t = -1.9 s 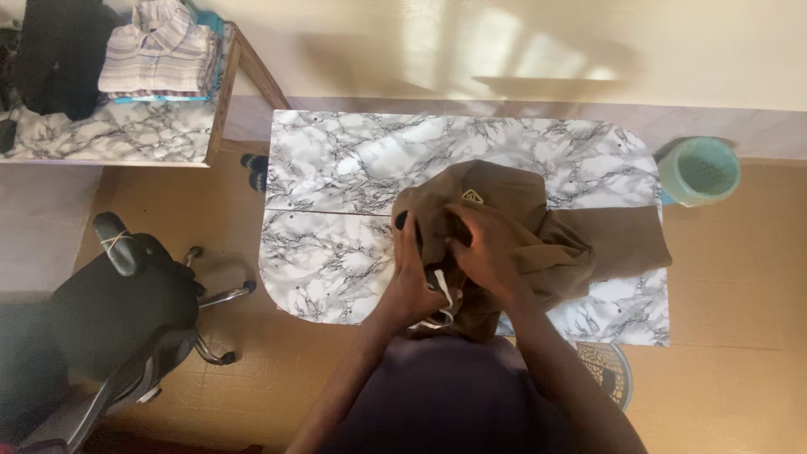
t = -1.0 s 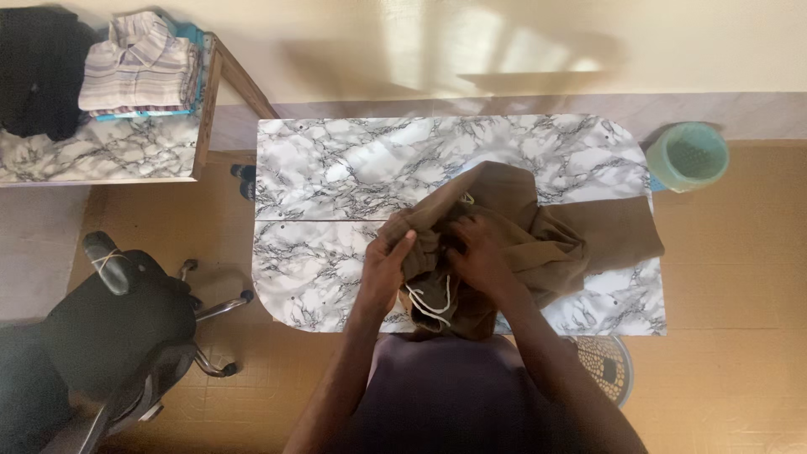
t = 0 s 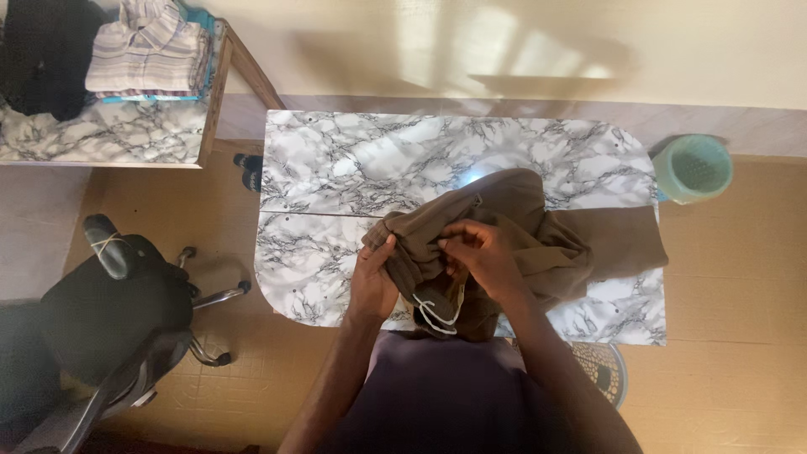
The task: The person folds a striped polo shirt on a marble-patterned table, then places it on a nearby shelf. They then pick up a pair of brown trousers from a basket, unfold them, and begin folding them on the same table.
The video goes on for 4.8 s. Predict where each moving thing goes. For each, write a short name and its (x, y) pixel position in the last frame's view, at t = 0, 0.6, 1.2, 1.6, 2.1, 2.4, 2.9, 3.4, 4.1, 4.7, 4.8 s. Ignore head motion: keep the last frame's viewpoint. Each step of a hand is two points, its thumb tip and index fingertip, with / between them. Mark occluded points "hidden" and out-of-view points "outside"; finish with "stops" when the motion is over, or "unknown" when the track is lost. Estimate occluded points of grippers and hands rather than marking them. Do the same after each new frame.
brown trousers: (502, 248) (501, 250) (497, 252) (493, 251) (486, 251) (483, 251) (485, 243) (485, 239) (481, 255) (476, 270) (476, 270)
left hand: (390, 237)/(400, 221) (383, 238)/(395, 227) (389, 243)/(398, 230) (397, 254)/(396, 237) (367, 240)/(355, 239) (449, 236)/(448, 222) (432, 212)/(432, 206) (452, 179)/(445, 182) (421, 226)/(413, 224) (380, 255)/(375, 259) (374, 253)/(367, 257)
right hand: (443, 241)/(441, 238) (495, 216)/(497, 217) (488, 225)/(484, 219) (474, 220)/(479, 206) (468, 221)/(464, 220) (455, 225)/(457, 220) (472, 220)/(470, 204) (462, 193)/(456, 178) (460, 230)/(462, 217) (466, 254)/(467, 243) (465, 256)/(466, 245)

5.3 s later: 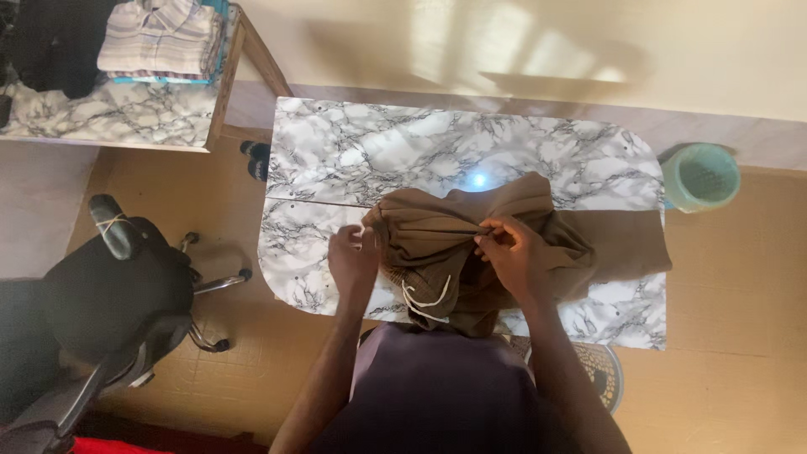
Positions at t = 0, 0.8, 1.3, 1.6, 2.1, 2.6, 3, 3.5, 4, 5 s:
brown trousers: (485, 251) (485, 243) (482, 245) (477, 247) (436, 254) (440, 254) (438, 246) (435, 237) (444, 246) (437, 249)
left hand: (368, 229)/(359, 231) (362, 212)/(338, 184) (391, 265)/(378, 300) (392, 257)/(399, 264) (291, 253)/(305, 261) (323, 225)/(301, 226) (327, 204)/(330, 224) (287, 191)/(285, 209) (366, 225)/(366, 230) (376, 194)/(379, 182)
right hand: (478, 238)/(480, 225) (526, 247)/(541, 219) (571, 256)/(587, 237) (567, 258)/(611, 235) (553, 290)/(561, 310) (521, 238)/(527, 228) (525, 206)/(526, 190) (600, 183)/(610, 171) (542, 227)/(552, 216) (573, 225)/(571, 204)

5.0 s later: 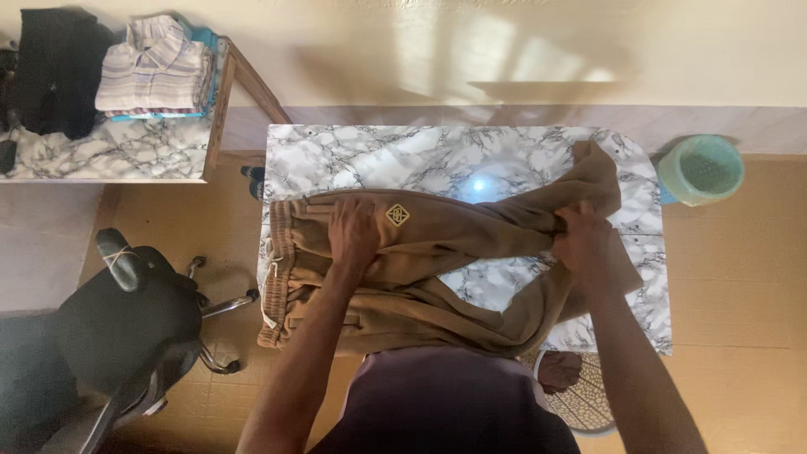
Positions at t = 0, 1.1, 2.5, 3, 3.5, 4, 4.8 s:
brown trousers: (429, 265) (437, 233) (427, 243) stops
left hand: (368, 214)/(371, 202) (434, 216)/(430, 202) (470, 201)/(481, 185) (474, 214)/(461, 185) (491, 225)/(479, 174) (503, 207)/(502, 172) (358, 215)/(347, 196)
right hand: (564, 236)/(560, 215) (654, 170)/(658, 165) (561, 197)/(570, 184) (512, 196)/(527, 173) (543, 201)/(556, 167) (507, 205)/(515, 176) (504, 209)/(516, 180)

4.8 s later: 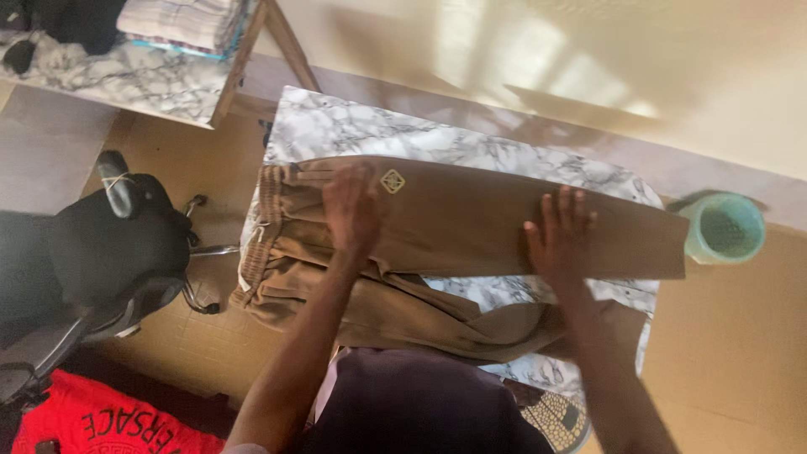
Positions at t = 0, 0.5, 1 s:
left hand: (376, 200)/(368, 178) (357, 202)/(321, 165) (301, 178)/(286, 177)
right hand: (527, 224)/(547, 195) (400, 216)/(409, 182) (489, 181)/(492, 158)

